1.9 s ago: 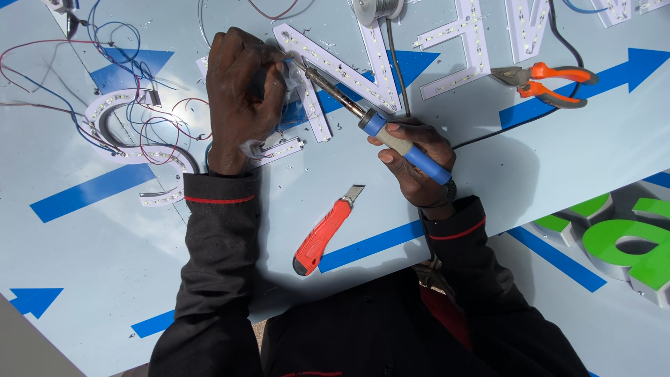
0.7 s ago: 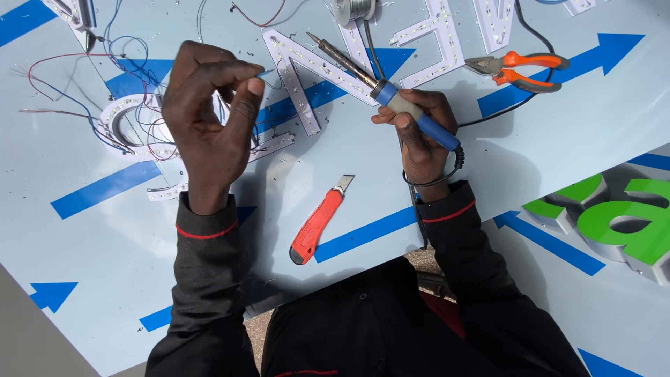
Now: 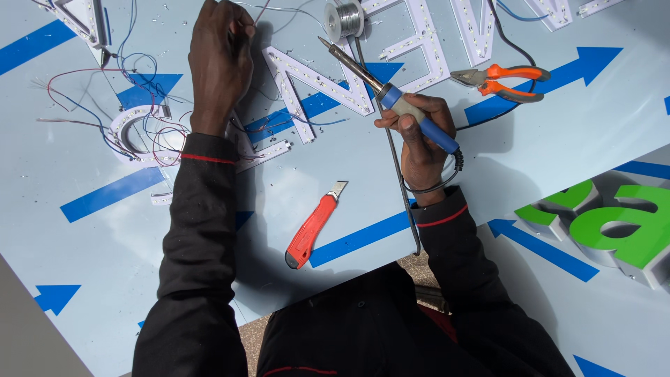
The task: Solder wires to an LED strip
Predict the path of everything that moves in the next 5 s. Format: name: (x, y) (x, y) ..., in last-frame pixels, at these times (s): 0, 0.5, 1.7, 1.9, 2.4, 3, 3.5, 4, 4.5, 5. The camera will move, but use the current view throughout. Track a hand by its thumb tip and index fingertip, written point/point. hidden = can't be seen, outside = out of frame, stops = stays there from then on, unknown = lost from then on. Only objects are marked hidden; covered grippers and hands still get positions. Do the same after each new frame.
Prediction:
blue and grey soldering iron: (389, 96) (367, 111) (341, 122) (341, 122) (341, 124) (341, 126) (342, 125) (355, 115) (430, 168) (430, 180)
red and blue lead wire: (259, 15) (235, 35) (248, 55) (247, 55) (248, 56) (249, 57) (249, 58) (244, 56) (237, 89) (234, 136)
left hand: (244, 31)/(246, 30) (240, 60)/(243, 63) (250, 71)/(252, 72) (251, 71)/(252, 73) (250, 72)/(251, 72) (251, 71)/(253, 75) (250, 71)/(253, 75) (245, 68)/(239, 66) (242, 115)/(246, 101) (242, 142)/(246, 135)
right hand: (406, 118)/(408, 100) (382, 134)/(384, 116) (352, 150)/(358, 131) (353, 151)/(359, 131) (355, 151)/(358, 133) (355, 153)/(358, 134) (356, 153)/(359, 133) (367, 142)/(374, 124) (414, 192)/(419, 177) (436, 208)/(425, 186)

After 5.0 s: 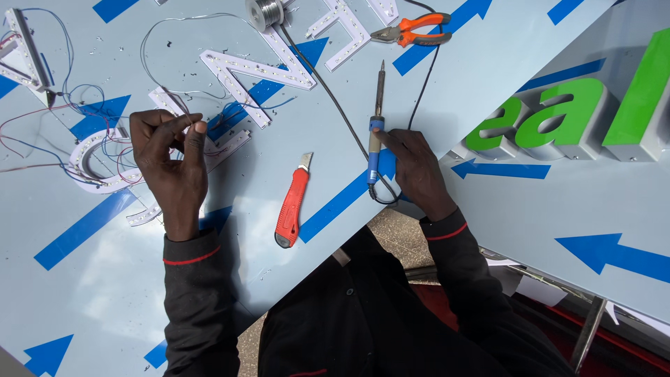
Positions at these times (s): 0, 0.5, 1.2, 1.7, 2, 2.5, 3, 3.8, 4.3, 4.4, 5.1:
orange-handled pliers: (404, 34) (404, 34) (422, 30) (306, 97) (293, 106) (285, 116) (308, 95) (337, 103) (304, 105) (301, 108) (303, 116)
red and blue lead wire: (186, 108) (224, 137) (304, 75) (282, 88) (260, 101) (254, 110) (231, 116) (230, 82) (257, 93) (256, 97) (266, 108)
left hand: (196, 118)/(198, 114) (235, 153)/(236, 147) (307, 83)/(311, 74) (288, 88)/(292, 78) (264, 103)/(268, 97) (259, 116)/(264, 109) (233, 121)/(241, 113) (280, 99)/(281, 97) (273, 93)/(280, 87) (276, 97)/(280, 89) (280, 108)/(284, 102)
right hand: (392, 151)/(375, 133) (371, 109)/(362, 99) (431, 42)/(401, 19) (299, 138)/(278, 88) (290, 135)/(273, 88) (288, 141)/(270, 101) (300, 110)/(296, 85) (324, 118)/(323, 90) (296, 126)/(289, 90) (290, 128)/(281, 90) (296, 130)/(289, 102)

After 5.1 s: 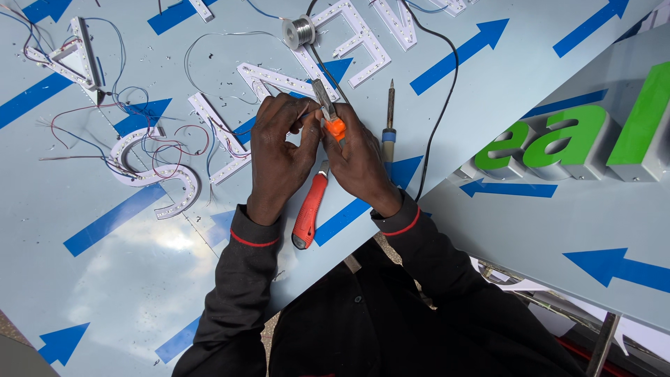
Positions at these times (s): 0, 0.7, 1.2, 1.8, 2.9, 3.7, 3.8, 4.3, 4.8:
blue and grey soldering iron: (388, 136) (388, 136) (393, 132) (358, 109) (339, 110) (340, 112) (339, 113) (341, 109) (340, 104)
orange-handled pliers: (333, 121) (437, 78) (439, 89) stops
red and blue lead wire: (304, 111) (231, 105) (228, 98) (259, 39) (261, 44) (262, 49) (262, 50) (288, 85) (288, 85)
left hand: (317, 111)/(320, 106) (251, 107)/(257, 106) (240, 84)/(246, 83) (276, 83)/(291, 83) (283, 78)/(287, 79) (285, 79)/(289, 80) (286, 81)/(288, 81) stops
right hand: (325, 134)/(321, 109) (429, 90)/(447, 70) (402, 163)/(387, 149) (359, 152)/(361, 134) (349, 150)/(355, 134) (351, 150)/(358, 134) (350, 150)/(356, 135) (352, 147)/(360, 130) (353, 144)/(359, 127)

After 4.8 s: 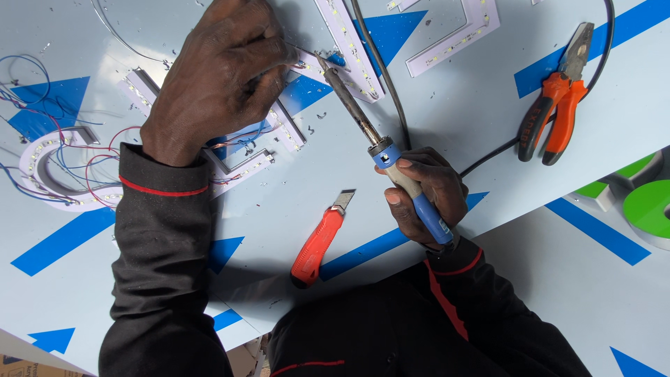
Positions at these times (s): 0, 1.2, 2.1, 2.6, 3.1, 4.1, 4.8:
blue and grey soldering iron: (385, 155) (387, 154) (378, 162) (372, 160) (376, 161) stops
red and blue lead wire: (295, 65) (287, 61) outside outside stops
left hand: (283, 60)/(290, 61) (276, 67)/(274, 58) (278, 61)/(284, 53) (286, 60)/(278, 56) (289, 59)/(278, 59) (290, 61)/(275, 63) (281, 62)/(281, 60)
right hand: (390, 193)/(407, 166) (394, 195)/(410, 165) (384, 197)/(398, 174) (377, 194)/(391, 172) (383, 196)/(395, 174) (382, 193)/(394, 169) (387, 195)/(399, 171)

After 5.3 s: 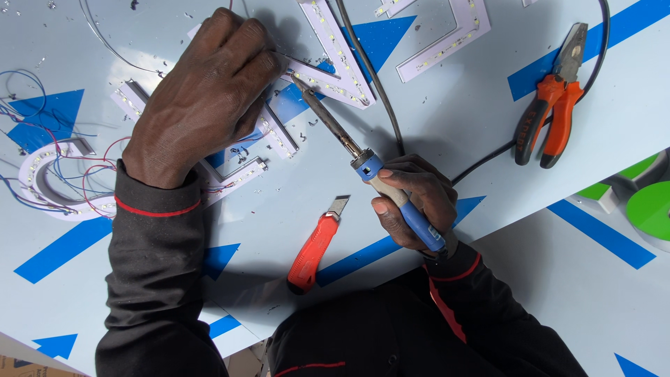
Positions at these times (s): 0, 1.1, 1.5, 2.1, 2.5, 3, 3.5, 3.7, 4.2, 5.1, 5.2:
blue and grey soldering iron: (367, 165) (380, 166) (381, 165) (413, 137) (397, 128) (415, 129) (407, 130) (406, 130) (401, 133) (397, 139) (393, 139)
left hand: (266, 77)/(272, 60) (279, 76)/(275, 62) (278, 76)/(282, 60) (269, 78)/(280, 66) (270, 79)/(279, 65) (270, 79)/(278, 64) (268, 82)/(277, 65) (275, 85)/(279, 62) (274, 84)/(279, 67) (266, 74)/(283, 73) (262, 74)/(283, 71)
right hand: (376, 201)/(389, 176) (390, 202)/(403, 174) (392, 203)/(406, 174) (446, 160)/(446, 138) (431, 152)/(428, 130) (457, 152)/(445, 127) (441, 154)/(436, 127) (440, 154)/(435, 127) (436, 159)/(433, 132) (426, 166)/(428, 144) (425, 164)/(426, 143)

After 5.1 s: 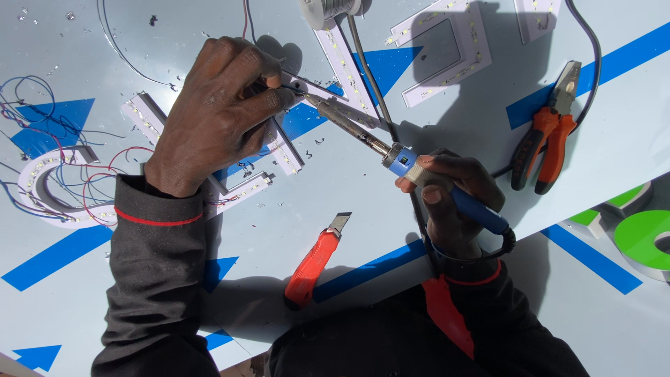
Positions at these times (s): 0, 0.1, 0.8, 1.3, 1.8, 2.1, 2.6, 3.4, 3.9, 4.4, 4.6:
blue and grey soldering iron: (400, 160) (397, 160) (399, 160) (419, 158) (426, 147) (429, 152) (426, 140) (489, 203) (482, 225) (451, 208) (456, 186)
red and blue lead wire: (246, 23) (248, 23) (250, 26) (251, 25) (249, 17) (248, 18) (245, 10) (244, 75) stops
left hand: (276, 92)/(294, 92) (273, 92)/(294, 90) (279, 97)/(294, 96) (287, 103)/(300, 92) (289, 107)/(302, 87) (289, 115)/(303, 89) (286, 120)/(307, 88) (241, 201)/(262, 190) (272, 239)/(263, 235) (304, 251)/(299, 245) (302, 238)/(303, 230)
right hand: (428, 187)/(429, 166) (427, 186)/(428, 165) (424, 188)/(426, 163) (450, 187)/(446, 158) (463, 180)/(458, 155) (471, 189)/(449, 157) (456, 178)/(457, 148) (537, 234)/(515, 195) (456, 252)/(457, 224) (424, 228)/(425, 211) (424, 212)/(416, 196)

